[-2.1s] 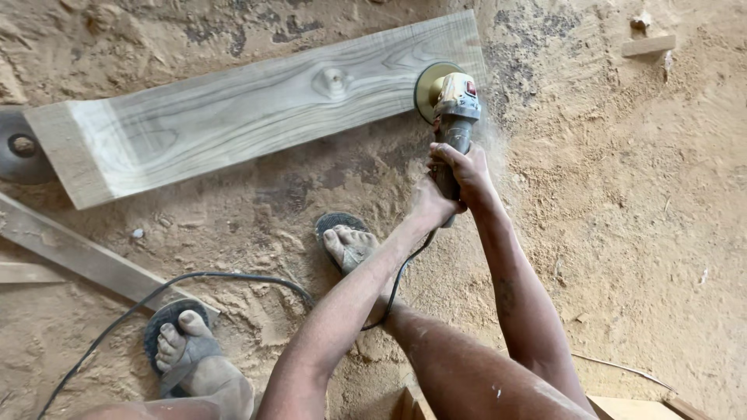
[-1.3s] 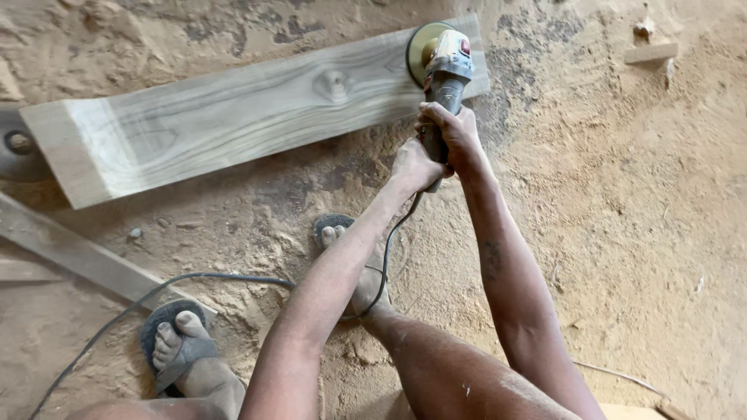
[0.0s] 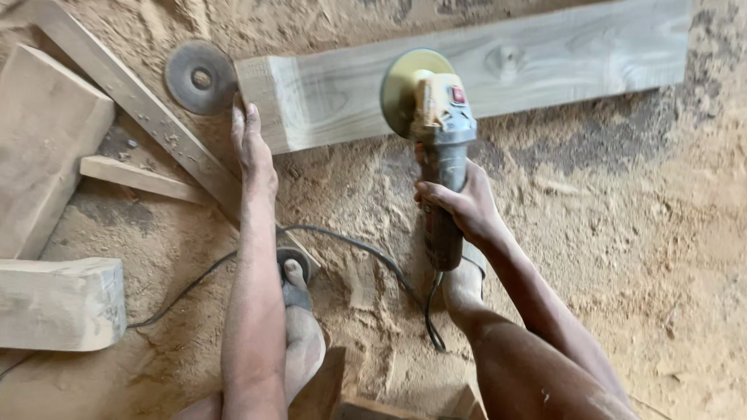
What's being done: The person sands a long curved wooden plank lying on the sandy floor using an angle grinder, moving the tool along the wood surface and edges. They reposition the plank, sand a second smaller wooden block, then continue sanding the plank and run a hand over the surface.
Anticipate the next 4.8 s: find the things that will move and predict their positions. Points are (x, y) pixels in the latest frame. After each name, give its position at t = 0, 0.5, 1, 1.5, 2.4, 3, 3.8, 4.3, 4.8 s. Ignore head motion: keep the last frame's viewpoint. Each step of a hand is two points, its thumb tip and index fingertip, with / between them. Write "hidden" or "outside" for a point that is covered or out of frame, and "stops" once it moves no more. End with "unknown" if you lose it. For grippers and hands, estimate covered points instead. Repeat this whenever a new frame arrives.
corded angle grinder: (441, 152) (385, 176) (371, 179) (378, 177) (379, 166) (357, 156) (352, 147) (366, 141) (358, 140)
left hand: (250, 103)/(240, 88) (257, 185)/(270, 185) (392, 229)/(377, 204) (388, 221)/(392, 199) (385, 209)/(384, 186) (375, 193)/(370, 179) (372, 185)/(364, 172) (377, 182)/(376, 165) (372, 169)/(372, 158)
right hand: (424, 187)/(429, 169) (375, 213)/(381, 186) (363, 214)/(372, 190) (369, 210)/(383, 183) (371, 201)/(388, 178) (348, 191)/(357, 166) (342, 182)/(353, 160) (354, 176)/(369, 158) (345, 171)/(358, 151)

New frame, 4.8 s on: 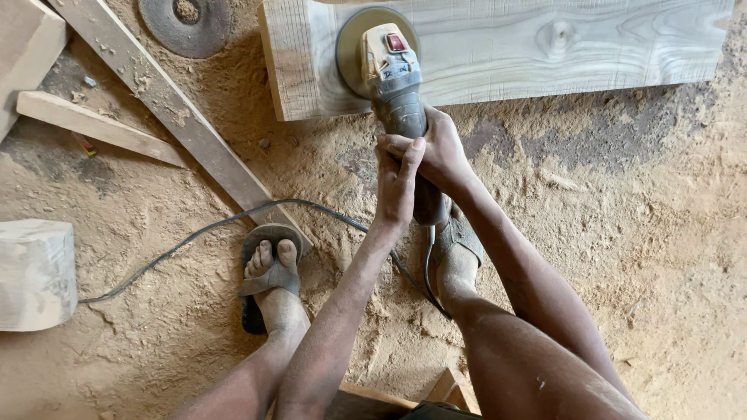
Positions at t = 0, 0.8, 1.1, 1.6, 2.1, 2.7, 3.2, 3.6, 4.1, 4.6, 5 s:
corded angle grinder: (399, 107) (395, 96) (405, 88) (392, 78) (383, 62) (408, 69) (359, 98) (367, 197) (456, 162) (486, 159) (554, 157)
long curved wooden plank: (502, 50) (502, 50) (502, 50) (502, 50) (502, 50) (502, 50) (502, 50) (502, 50) (502, 50) (507, 52) (518, 58)
left hand: (416, 142)/(406, 130) (413, 132)/(404, 124) (419, 132)/(409, 119) (411, 119)/(399, 109) (405, 106)/(388, 95) (425, 138)/(401, 107) (404, 169)/(356, 132) (416, 261)/(373, 217) (335, 158)/(299, 132) (314, 53)/(278, 27) (259, 66)/(277, 85)
right hand: (385, 142)/(396, 120) (382, 131)/(392, 113) (388, 124)/(399, 102) (378, 116)/(392, 98) (367, 101)/(380, 82) (390, 105)/(400, 92) (352, 138)/(355, 130) (364, 238)/(367, 208) (439, 200)/(443, 183) (467, 194)/(469, 174) (531, 187)/(521, 172)

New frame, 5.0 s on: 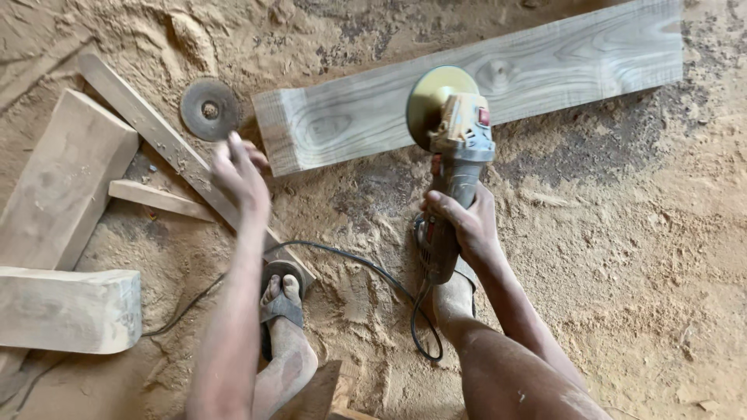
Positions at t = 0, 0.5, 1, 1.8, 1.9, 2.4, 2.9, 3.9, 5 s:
corded angle grinder: (458, 169) (396, 179) (308, 173) (320, 252) (314, 235) (297, 162) (314, 210) (345, 158) (390, 182)
left hand: (232, 136)/(250, 147) (419, 269)/(401, 241) (340, 249)/(321, 239) (354, 332)/(337, 308) (344, 312)/(331, 290) (323, 243)/(309, 227) (339, 292)/(330, 271) (386, 228)/(367, 208) (423, 254)/(394, 225)
right hand: (435, 196)/(440, 186) (386, 210)/(386, 199) (298, 194)/(299, 193) (314, 288)/(319, 264) (307, 269)/(310, 248) (284, 188)/(292, 179) (306, 241)/(312, 223) (333, 188)/(350, 172) (375, 212)/(386, 196)

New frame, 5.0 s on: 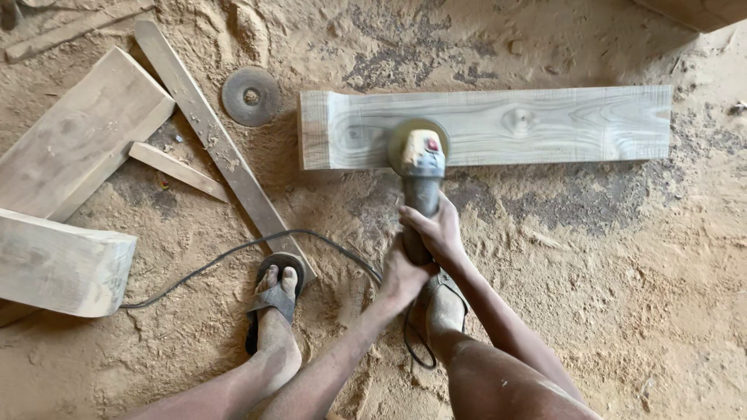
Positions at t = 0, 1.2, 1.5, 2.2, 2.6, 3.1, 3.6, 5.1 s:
corded angle grinder: (421, 187) (538, 151) (521, 128) (405, 149) (475, 170) (450, 189) (388, 201) (608, 201)
left hand: (440, 258)/(415, 228) (527, 222)/(512, 203) (523, 195)/(505, 179) (440, 207)/(426, 190) (493, 239)/(472, 220) (470, 259)/(447, 238) (436, 259)/(421, 242) (600, 278)/(573, 249)
right hand: (405, 210)/(415, 199) (519, 163)/(519, 166) (504, 140)/(504, 146) (395, 169)/(403, 164) (460, 188)/(465, 190) (435, 210)/(441, 209) (381, 227)/(396, 210) (590, 209)/(589, 211)

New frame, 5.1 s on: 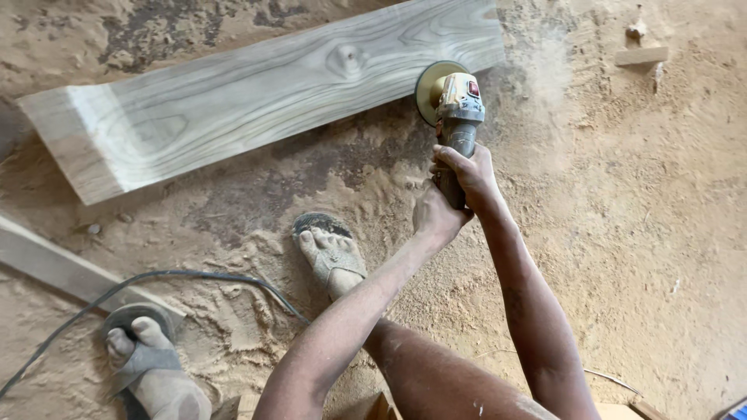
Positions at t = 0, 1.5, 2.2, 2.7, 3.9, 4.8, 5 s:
corded angle grinder: (456, 131) (215, 141) (206, 147) (204, 156) (340, 150) (358, 159) (350, 165)
left hand: (471, 210)/(442, 188) (304, 196)/(270, 187) (293, 206)/(270, 197) (290, 206)/(267, 196) (215, 198)/(193, 172) (240, 189)/(164, 152) (240, 200)/(169, 162)
right hand: (439, 147)/(442, 147) (214, 178)/(226, 166) (200, 191)/(217, 174) (193, 198)/(208, 182) (324, 179)/(334, 174) (340, 184)/(346, 177) (333, 188)/(340, 181)

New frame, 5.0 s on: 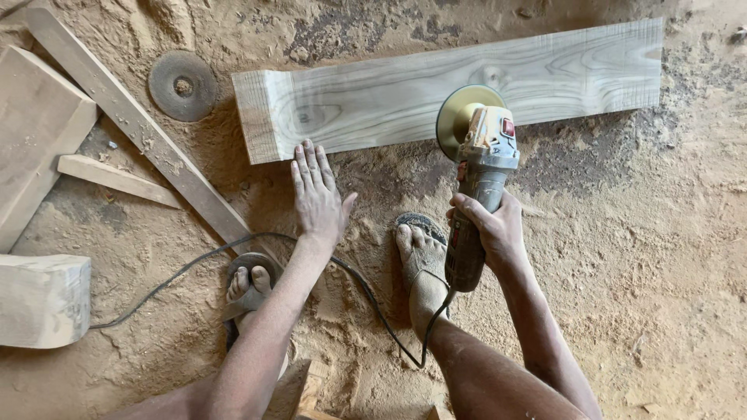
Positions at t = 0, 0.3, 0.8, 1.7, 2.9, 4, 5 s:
corded angle grinder: (481, 181) (470, 181) (429, 163) (416, 109) (636, 75) (673, 135) (487, 159)
left hand: (361, 191)/(317, 146) (345, 188)/(308, 122) (409, 243)/(401, 207) (464, 167)/(433, 141) (648, 162)/(606, 115) (661, 218)/(626, 167) (516, 225)/(495, 192)
right hand: (461, 199)/(464, 194) (451, 201)/(454, 194) (409, 185)/(422, 175) (406, 128)/(418, 116) (621, 76)/(617, 86) (662, 132)/(648, 145) (477, 179)/(485, 173)

